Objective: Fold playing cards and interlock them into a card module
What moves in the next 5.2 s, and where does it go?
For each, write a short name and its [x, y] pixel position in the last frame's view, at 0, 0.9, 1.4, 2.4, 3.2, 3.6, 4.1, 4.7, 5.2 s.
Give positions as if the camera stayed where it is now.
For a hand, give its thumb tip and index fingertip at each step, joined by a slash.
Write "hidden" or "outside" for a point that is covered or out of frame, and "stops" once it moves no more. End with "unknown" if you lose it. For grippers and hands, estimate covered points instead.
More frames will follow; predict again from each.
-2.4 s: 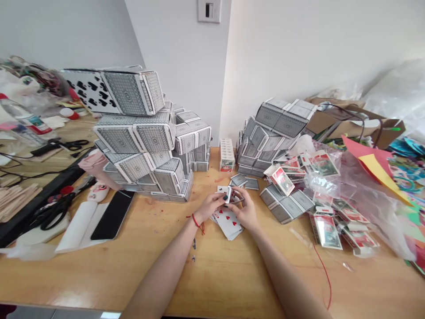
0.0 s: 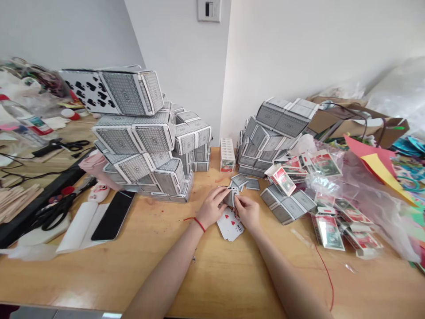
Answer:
left hand: [224, 204]/[231, 191] [224, 202]/[233, 191] [223, 197]/[223, 191] [219, 194]/[222, 193] [228, 204]/[233, 198] stops
right hand: [235, 198]/[231, 201] [231, 202]/[227, 194] [230, 200]/[230, 204] [236, 195]/[234, 193] [234, 201]/[230, 194] [234, 204]/[230, 194] [238, 204]/[229, 198] [237, 200]/[238, 204] [224, 212]/[228, 212]

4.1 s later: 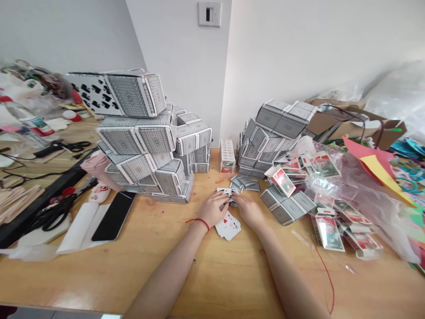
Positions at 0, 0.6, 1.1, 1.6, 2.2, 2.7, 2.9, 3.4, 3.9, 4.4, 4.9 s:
left hand: [228, 205]/[232, 200] [226, 200]/[230, 198] [227, 202]/[232, 199] [216, 194]/[217, 189] [223, 199]/[223, 201] [226, 203]/[236, 195] [230, 204]/[235, 192] [228, 202]/[232, 191] [221, 196]/[222, 191] stops
right hand: [238, 205]/[229, 199] [237, 201]/[238, 205] [224, 213]/[228, 213] [222, 212]/[226, 209] [235, 197]/[233, 200] [234, 201]/[233, 189] [235, 199]/[232, 194] [235, 198]/[233, 206] [237, 197]/[236, 196] [236, 197]/[235, 194] [238, 196]/[237, 192]

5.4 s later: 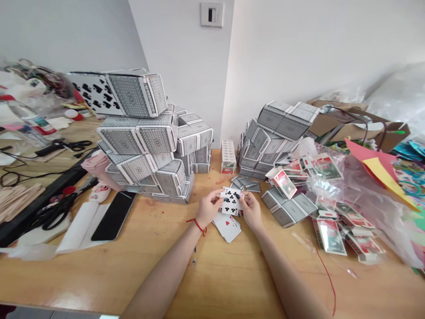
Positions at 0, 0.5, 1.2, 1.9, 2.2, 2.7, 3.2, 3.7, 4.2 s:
left hand: [223, 200]/[224, 192] [223, 198]/[222, 191] [221, 197]/[222, 192] [222, 199]/[222, 199] [223, 199]/[221, 199] [222, 200]/[224, 199] [226, 203]/[227, 197] [225, 200]/[224, 201] [222, 195]/[222, 202]
right hand: [239, 196]/[239, 196] [237, 198]/[237, 193] [235, 200]/[233, 200] [236, 200]/[234, 203] [236, 200]/[235, 205] [238, 199]/[235, 203] [235, 201]/[233, 205] [233, 201]/[232, 203] [230, 201]/[231, 206]

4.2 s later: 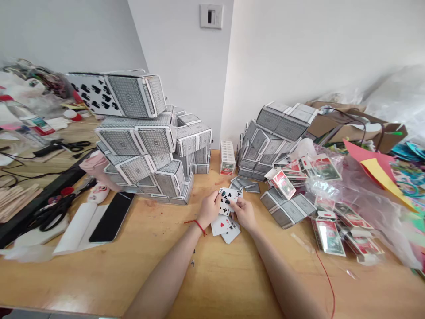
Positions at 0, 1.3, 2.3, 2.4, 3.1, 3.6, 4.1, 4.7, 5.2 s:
right hand: [229, 201]/[231, 207] [236, 198]/[235, 201] [236, 201]/[232, 195] [236, 201]/[232, 195] [236, 201]/[233, 192] [236, 201]/[233, 195] [237, 200]/[236, 202] [235, 201]/[231, 197] [237, 199]/[237, 195]

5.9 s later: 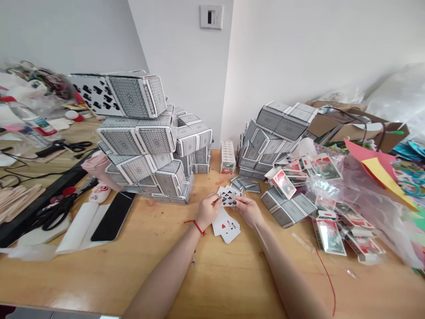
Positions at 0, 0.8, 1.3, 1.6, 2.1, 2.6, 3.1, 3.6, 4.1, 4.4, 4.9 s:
folded clubs playing cards: [228, 198] [221, 202] [220, 202] [220, 201] [226, 201] [226, 203] [226, 202] [225, 202] [225, 204] stops
left hand: [221, 200]/[221, 206] [229, 202]/[230, 201] [227, 200]/[227, 202] [225, 199]/[225, 200] [220, 197]/[224, 193] [221, 197]/[224, 188] [221, 197]/[224, 190] [220, 195]/[221, 192] [220, 197]/[223, 194] stops
right hand: [234, 203]/[231, 199] [230, 204]/[228, 207] [227, 204]/[227, 208] [227, 204]/[228, 207] [232, 202]/[234, 195] [233, 200]/[233, 194] [232, 201]/[233, 193] [232, 200]/[231, 200] [232, 200]/[230, 198] stops

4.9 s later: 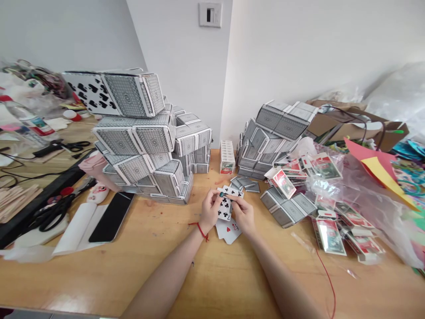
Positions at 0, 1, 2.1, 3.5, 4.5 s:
folded clubs playing cards: [225, 206] [226, 204] [227, 197] [222, 199] [226, 201]

